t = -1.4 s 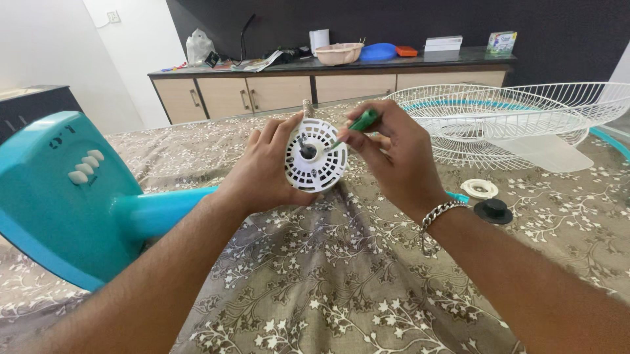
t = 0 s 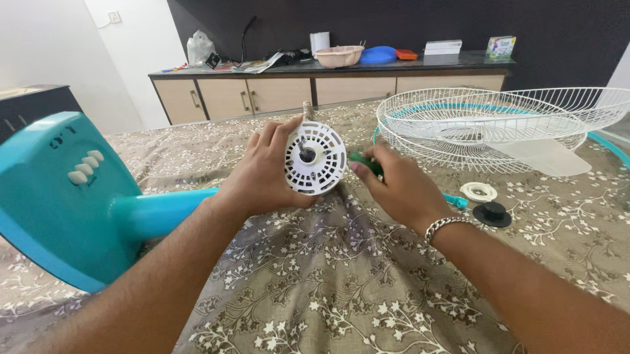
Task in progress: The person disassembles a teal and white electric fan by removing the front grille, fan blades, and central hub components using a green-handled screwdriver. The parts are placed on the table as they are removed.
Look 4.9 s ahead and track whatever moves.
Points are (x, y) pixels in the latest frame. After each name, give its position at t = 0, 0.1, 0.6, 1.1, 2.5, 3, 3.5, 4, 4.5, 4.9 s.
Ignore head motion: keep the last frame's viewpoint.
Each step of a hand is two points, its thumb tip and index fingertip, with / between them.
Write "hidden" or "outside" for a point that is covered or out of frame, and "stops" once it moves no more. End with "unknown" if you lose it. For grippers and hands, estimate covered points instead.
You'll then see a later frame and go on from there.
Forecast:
green-handled screwdriver: (365, 163) (370, 174) (365, 210) (363, 210) (404, 170) (383, 119) (341, 142) (330, 147) (325, 143) (367, 120)
right hand: (354, 164)/(364, 161) (359, 178)/(372, 179) (360, 218)/(366, 211) (360, 217)/(367, 212) (396, 165)/(398, 176) (371, 122)/(368, 127) (326, 160)/(334, 145) (325, 156)/(334, 145) (328, 151)/(339, 141) (356, 132)/(372, 145)

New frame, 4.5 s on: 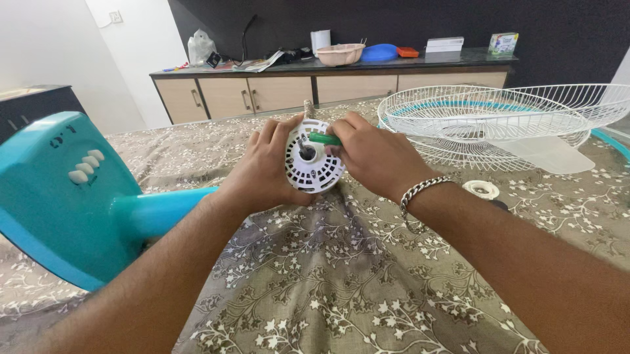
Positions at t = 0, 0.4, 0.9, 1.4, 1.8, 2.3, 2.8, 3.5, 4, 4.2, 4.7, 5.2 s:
green-handled screwdriver: (326, 140) (368, 115) (427, 179) (418, 157) (377, 126) (348, 146) (342, 144) (315, 150) (313, 149) (316, 154) (317, 156) (322, 145)
left hand: (313, 202)/(298, 115) (314, 200)/(298, 115) (311, 199)/(297, 116) (314, 201)/(298, 114) (316, 200)/(298, 111) (315, 199)/(301, 110) (318, 199)/(301, 110) (317, 200)/(302, 113) (318, 197)/(306, 116) (316, 199)/(313, 121) (316, 197)/(307, 118) (315, 198)/(303, 113)
right hand: (329, 147)/(340, 137) (357, 128)/(373, 142) (429, 194)/(446, 193) (406, 166)/(422, 177) (362, 133)/(359, 136) (332, 156)/(341, 150) (326, 154)/(333, 150) (302, 166)/(295, 127) (303, 162)/(284, 138) (305, 165)/(289, 145) (311, 161)/(291, 136) (313, 157)/(298, 131)

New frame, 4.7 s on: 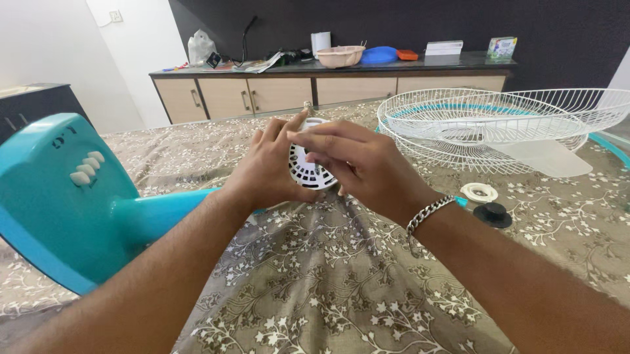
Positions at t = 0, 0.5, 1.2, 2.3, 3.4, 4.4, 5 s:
green-handled screwdriver: (317, 157) (321, 146) (316, 156) (317, 150) (335, 153) hidden (321, 168)
right hand: (310, 162)/(291, 137) (312, 159)/(298, 132) (305, 163)/(286, 140) (310, 165)/(298, 139) (329, 165)/(318, 147) (305, 172)/(294, 155) (314, 180)/(302, 165)

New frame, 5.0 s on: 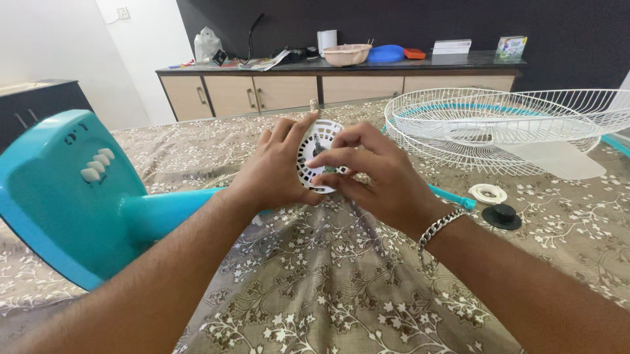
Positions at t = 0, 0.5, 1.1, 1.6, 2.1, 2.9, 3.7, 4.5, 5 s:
green-handled screwdriver: (331, 169) (336, 165) (332, 169) (329, 171) (345, 157) (371, 133) (342, 177) (345, 169) (423, 158)
right hand: (323, 181)/(312, 166) (332, 176)/(322, 159) (327, 177)/(317, 161) (323, 182)/(316, 166) (322, 178)/(312, 163) (349, 134)/(342, 122) (323, 181)/(330, 176) (328, 180)/(330, 173) (405, 146)/(398, 170)

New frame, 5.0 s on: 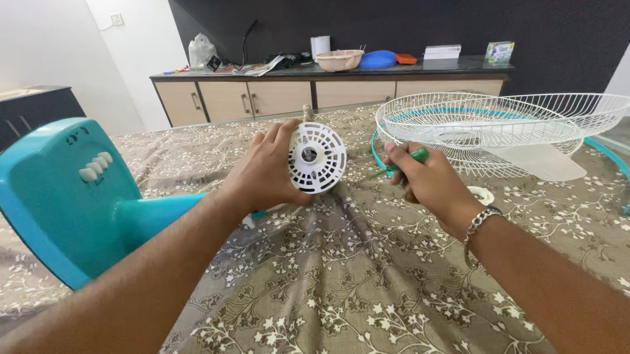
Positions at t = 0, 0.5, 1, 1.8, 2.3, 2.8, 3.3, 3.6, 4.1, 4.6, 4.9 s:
green-handled screwdriver: (411, 158) (414, 156) (403, 179) (401, 181) (381, 149) (374, 143) (346, 145) (349, 141) (358, 143) stops
teal fan body with white motor: (167, 217) (166, 213) (174, 217) (172, 216) (173, 214) stops
white slotted motor cover: (317, 158) (312, 166) (323, 190) (321, 197) (326, 195) stops
left hand: (308, 200)/(294, 119) (301, 208)/(297, 127) (310, 223)/(318, 153) (306, 196)/(310, 156) (339, 204)/(301, 159) (335, 197)/(304, 160) stops
right hand: (394, 147)/(388, 171) (413, 164)/(405, 153) (395, 200)/(397, 191) (391, 189)/(387, 186) (374, 149)/(376, 148) (378, 120)/(377, 138) (354, 124)/(353, 118) (338, 127)/(333, 126) (367, 112)/(360, 112) (374, 114)/(367, 113) (376, 112)/(371, 112)

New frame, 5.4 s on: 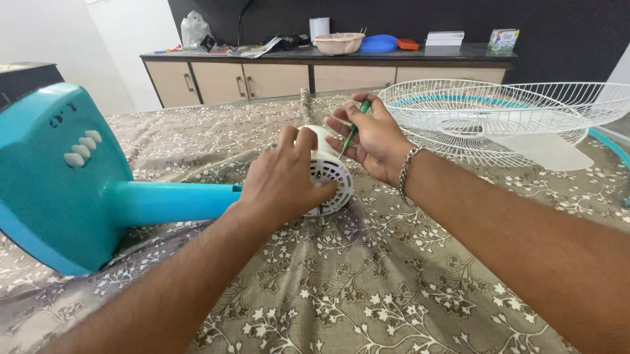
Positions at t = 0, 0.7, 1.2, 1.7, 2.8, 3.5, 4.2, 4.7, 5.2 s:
green-handled screwdriver: (354, 125) (352, 111) (363, 122) (405, 134) (405, 187) (401, 191) (396, 195) (396, 195) hidden
teal fan body with white motor: (162, 203) (174, 196) stops
white slotted motor cover: (326, 186) (328, 184) (327, 186) (324, 186) (312, 168) (316, 181) (311, 177) (310, 180) (312, 184)
left hand: (332, 190)/(308, 147) (333, 189)/(314, 146) (331, 196)/(315, 147) (324, 184)/(308, 163) (313, 156)/(298, 148) (318, 174)/(308, 164) (308, 164)/(300, 157) (308, 167)/(302, 162) (316, 233)/(308, 150)
right hand: (351, 106)/(351, 101) (342, 108)/(344, 90) (358, 112)/(357, 95) (394, 125)/(389, 128) (401, 196)/(385, 179) (335, 190)/(346, 181) (327, 168)/(335, 174) (327, 173)/(327, 166) (330, 187)/(332, 174)

